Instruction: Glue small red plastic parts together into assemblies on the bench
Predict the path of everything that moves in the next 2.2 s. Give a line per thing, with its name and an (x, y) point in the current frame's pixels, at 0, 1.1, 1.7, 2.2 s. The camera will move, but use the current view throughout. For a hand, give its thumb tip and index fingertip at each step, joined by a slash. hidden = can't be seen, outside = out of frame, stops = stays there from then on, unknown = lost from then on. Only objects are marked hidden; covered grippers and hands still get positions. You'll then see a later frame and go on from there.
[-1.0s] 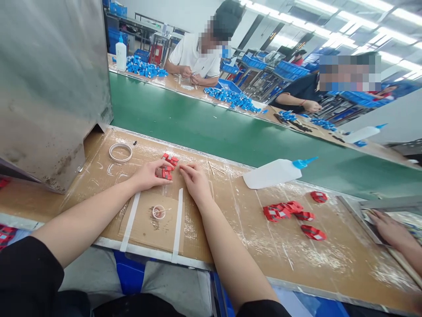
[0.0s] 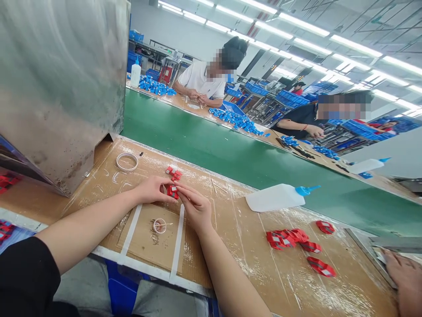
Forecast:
red plastic assembly: (171, 191) (176, 195) (179, 197) (178, 188)
left hand: (178, 203)/(179, 190) (179, 203)/(173, 202) (180, 203)/(165, 202) (177, 199)/(182, 181)
right hand: (180, 193)/(174, 188) (173, 199)/(173, 185) (172, 199)/(175, 192) (188, 197)/(186, 174)

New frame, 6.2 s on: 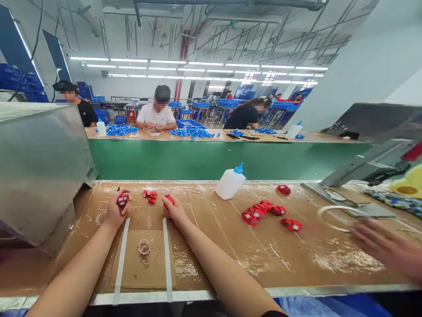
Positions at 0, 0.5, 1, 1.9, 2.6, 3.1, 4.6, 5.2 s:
thin wooden glue stick: hidden (150, 250) (150, 250) (150, 249) (155, 232) (153, 215) (149, 245) (146, 245)
red plastic assembly: (169, 202) (166, 209) (194, 209) (241, 210) stops
red plastic assembly: (123, 201) (122, 204) (127, 205) (139, 204) (146, 215) (147, 218) (143, 210) (139, 201)
left hand: (123, 192)/(129, 193) (120, 193)/(129, 198) (128, 195)/(128, 194) (149, 209)/(145, 203) (154, 223)/(149, 215) (155, 227)/(151, 218) (152, 216)/(151, 206) (148, 205)/(145, 195)

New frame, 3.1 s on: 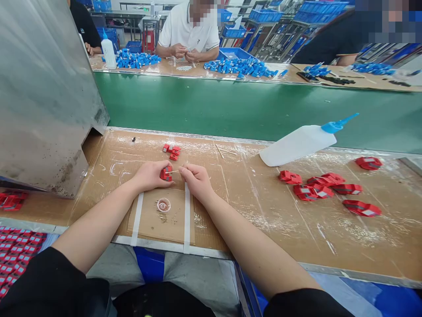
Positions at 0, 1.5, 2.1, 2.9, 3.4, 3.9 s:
thin wooden glue stick: (173, 172) (168, 203) (165, 203) stops
red plastic assembly: (166, 173) (161, 165) (157, 155) (164, 156) (165, 166) (166, 167)
small red plastic part: (173, 157) (173, 157) (175, 158) (185, 154) (181, 159) (172, 166)
left hand: (175, 184)/(170, 174) (173, 173)/(172, 161) (169, 160)/(165, 148) (177, 167)/(172, 149) (177, 177)/(174, 161) (177, 178)/(176, 165)
right hand: (179, 167)/(190, 180) (173, 196)/(192, 197) (173, 165)/(173, 157) (186, 152)/(184, 149) (183, 159)/(181, 154) (171, 169)/(170, 164)

